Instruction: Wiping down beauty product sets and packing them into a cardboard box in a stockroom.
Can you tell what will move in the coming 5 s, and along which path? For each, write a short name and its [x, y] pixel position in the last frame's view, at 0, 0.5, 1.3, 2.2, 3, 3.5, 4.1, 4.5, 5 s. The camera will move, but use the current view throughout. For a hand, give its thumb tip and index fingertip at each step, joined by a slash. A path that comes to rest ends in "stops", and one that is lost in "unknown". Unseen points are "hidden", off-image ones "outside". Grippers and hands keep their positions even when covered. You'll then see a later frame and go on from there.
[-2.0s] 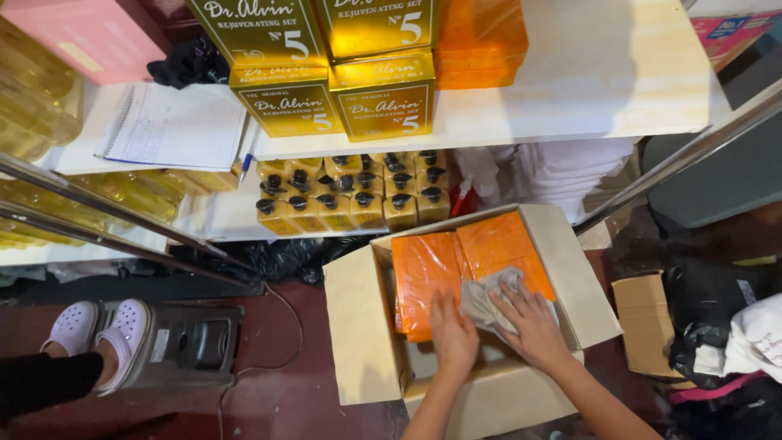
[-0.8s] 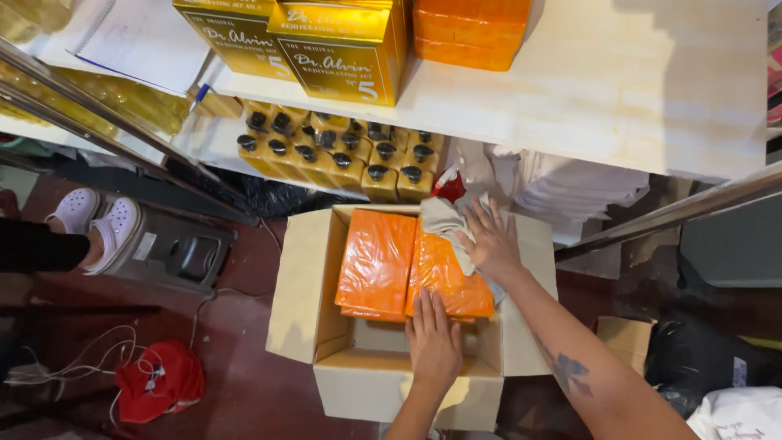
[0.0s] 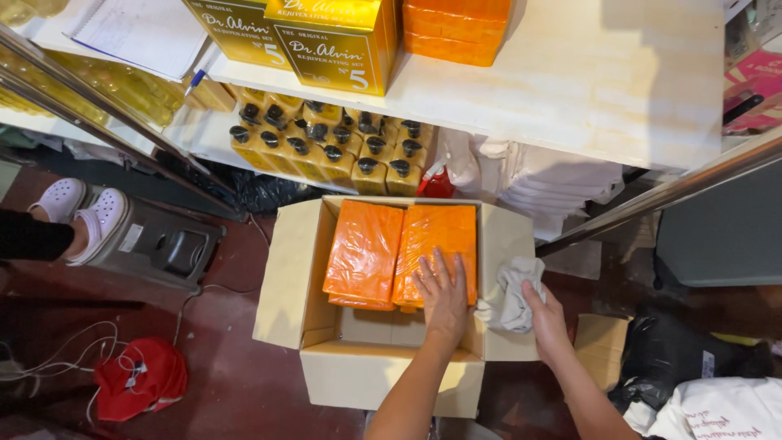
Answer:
grey wiping cloth: [511, 296] [505, 288] [372, 244] [447, 284] [463, 229] [504, 86] [511, 39] [509, 4] outside
orange plastic-wrapped soap pack: [437, 254] [430, 238] [381, 265] [376, 264] [404, 143] [446, 6] outside outside outside
left hand: [472, 306]/[456, 254] [446, 276]/[422, 241] [326, 250]/[351, 256] [354, 261]/[360, 260] [366, 180]/[380, 156] [416, 55]/[417, 36] [429, 37]/outside [427, 19]/outside [433, 49]/outside
right hand: [528, 284]/[519, 280] [522, 277]/[513, 272] [364, 264]/[375, 236] [445, 291]/[462, 278] [444, 219]/[470, 189] [487, 72]/[511, 45] [486, 27]/outside [479, 35]/outside [480, 26]/outside

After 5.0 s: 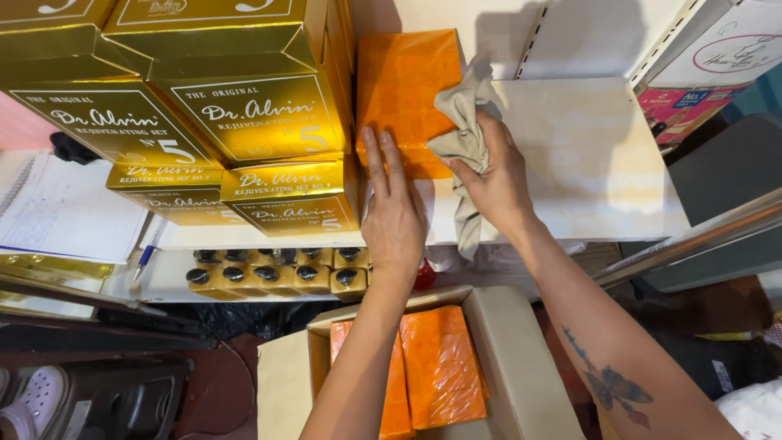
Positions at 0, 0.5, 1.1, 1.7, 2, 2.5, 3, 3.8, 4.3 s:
grey wiping cloth: [467, 132] [464, 128] [478, 161] [455, 355] [342, 387] [377, 388] [386, 357] [495, 422] [488, 398]
orange plastic-wrapped soap pack: [409, 88] [406, 90] [413, 89] [393, 134] stops
orange plastic-wrapped soap pack: [389, 385] [389, 385] [389, 385] [366, 385] [381, 367] [374, 382] [373, 376] [363, 372] [374, 367]
left hand: [406, 188]/[381, 134] [419, 181]/[381, 115] [410, 216]/[392, 168] [334, 393]/[326, 374] [331, 421]/[339, 401] [342, 427]/[335, 401] outside/[351, 399] [382, 437]/[401, 405] [349, 369]/[339, 335]
right hand: [448, 160]/[470, 110] [446, 143]/[466, 95] [462, 168]/[476, 136] [446, 393]/[461, 360] outside/[333, 401] outside/[377, 397] [395, 382]/[393, 343] [499, 437]/[503, 413] [502, 396]/[497, 374]

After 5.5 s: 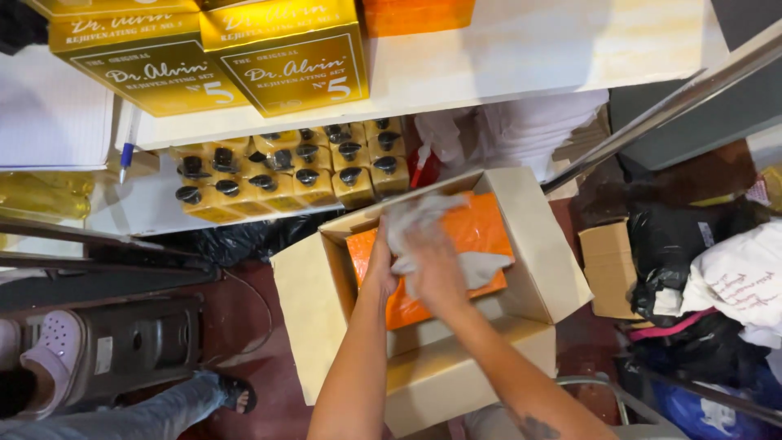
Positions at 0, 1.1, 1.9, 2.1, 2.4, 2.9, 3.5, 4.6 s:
grey wiping cloth: [422, 232] [581, 284] [544, 142] [508, 83] [492, 43] [503, 11] outside outside
orange plastic-wrapped soap pack: [434, 251] [505, 273] outside outside outside outside outside outside
left hand: [382, 219]/[402, 224] [492, 212]/[479, 200] [475, 142]/[429, 92] [462, 99]/[401, 31] [449, 67]/outside [430, 62]/outside [433, 42]/outside [427, 27]/outside
right hand: [416, 271]/[409, 233] [559, 278]/[532, 249] [569, 57]/[534, 55] outside outside outside outside outside

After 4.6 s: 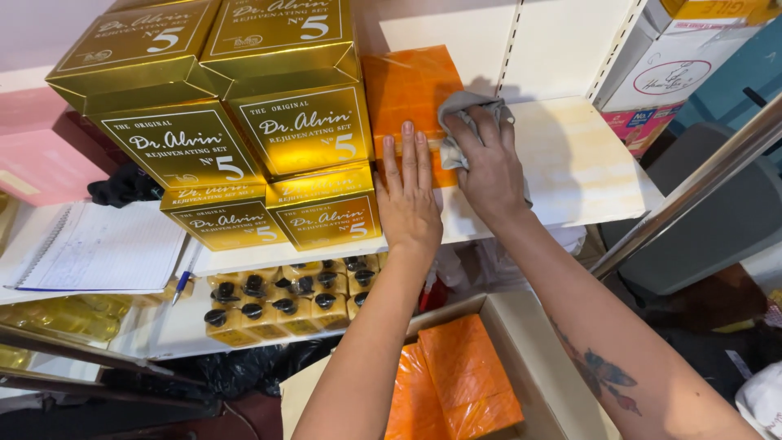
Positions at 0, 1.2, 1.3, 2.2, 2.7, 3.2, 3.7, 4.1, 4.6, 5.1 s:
grey wiping cloth: [467, 122] [459, 103] [459, 100] [471, 201] [497, 359] [493, 439] [440, 395] [482, 350] [455, 330] [505, 378]
orange plastic-wrapped soap pack: [413, 93] [408, 83] [409, 80] [415, 111] stops
orange plastic-wrapped soap pack: [470, 375] [470, 375] [470, 375] [470, 375] [467, 371] [471, 378] [445, 387] [439, 386] [435, 385] [454, 389]
left hand: [427, 188]/[416, 132] [422, 171]/[411, 114] [419, 168]/[410, 112] [445, 217]/[418, 182] [463, 407]/[438, 388] [444, 386]/[436, 364] [422, 416]/[402, 388] [429, 414]/[402, 384] [431, 424]/[403, 389] [441, 428]/[433, 384]
right hand: [465, 169]/[448, 117] [467, 141]/[453, 101] [465, 142]/[454, 101] [462, 213]/[477, 183] [489, 370]/[504, 344] [466, 438]/[494, 420] [429, 412]/[440, 378] [482, 360]/[488, 338] [470, 359]/[463, 331] [502, 393]/[513, 361]

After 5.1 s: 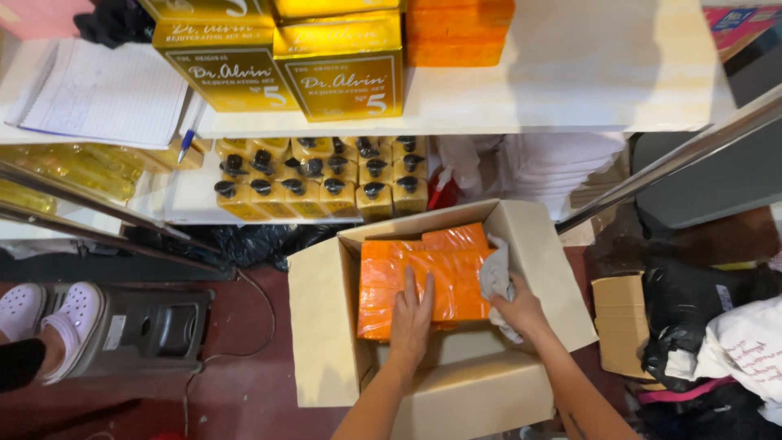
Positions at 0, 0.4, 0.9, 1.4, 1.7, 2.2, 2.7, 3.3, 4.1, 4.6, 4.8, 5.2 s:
grey wiping cloth: [497, 284] [544, 304] [410, 253] [451, 258] [467, 259] [487, 329] [554, 314] outside outside outside [534, 112] [443, 279]
orange plastic-wrapped soap pack: [447, 285] [480, 296] [451, 258] [438, 272] [443, 277] [456, 292] [503, 251] outside outside outside outside outside
left hand: [428, 316]/[428, 277] [449, 320]/[434, 280] [396, 270]/[381, 253] [405, 278]/[395, 254] [409, 281]/[395, 260] [435, 303]/[421, 296] [458, 297]/[449, 261] outside [460, 12]/outside outside [455, 113]/[469, 51] [397, 301]/[355, 300]
right hand: [492, 295]/[509, 270] [531, 284]/[554, 280] [407, 289]/[406, 260] [441, 280]/[440, 262] [467, 305]/[471, 274] [470, 327]/[470, 317] [528, 313]/[532, 280] outside outside outside [503, 133]/[534, 100] [429, 317]/[446, 280]

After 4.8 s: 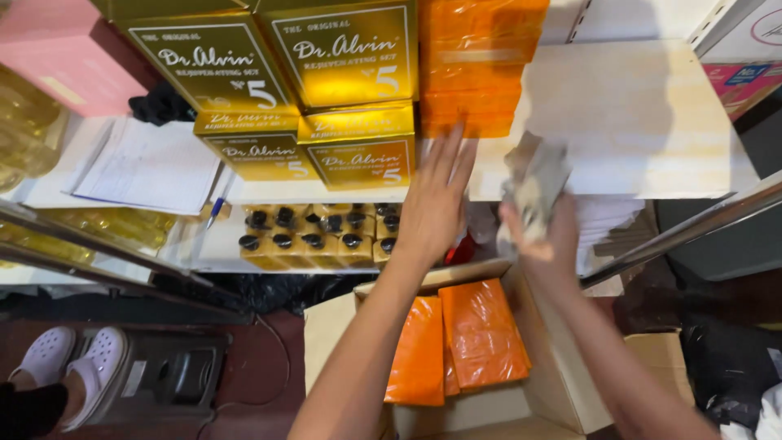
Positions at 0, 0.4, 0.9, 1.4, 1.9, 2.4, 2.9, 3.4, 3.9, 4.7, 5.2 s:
grey wiping cloth: [533, 189] [453, 338] [472, 354] [518, 319] [518, 297] [422, 320] [436, 314] [489, 306] [525, 345] [478, 318] [498, 332]
orange plastic-wrapped soap pack: [414, 350] [403, 347] [406, 343] [409, 339] [445, 333] [432, 332] [432, 329] [430, 329] [458, 327] [444, 343] [447, 346]
left hand: [457, 188]/[468, 136] [407, 361]/[364, 358] [404, 370]/[387, 392] [395, 368]/[374, 370] [394, 322]/[391, 311] [378, 307]/[405, 312] [376, 310]/[400, 310] [407, 326]/[396, 315] [410, 353]/[420, 323] [398, 344]/[407, 344] [433, 360]/[418, 352]
right hand: [504, 209]/[533, 178] [439, 379]/[457, 339] [469, 383]/[481, 350] [523, 319]/[520, 305] [514, 305]/[518, 283] [399, 366]/[394, 327] [413, 354]/[415, 320] [479, 320]/[493, 290] [536, 343]/[528, 335] [480, 341]/[477, 306] [496, 343]/[514, 318]

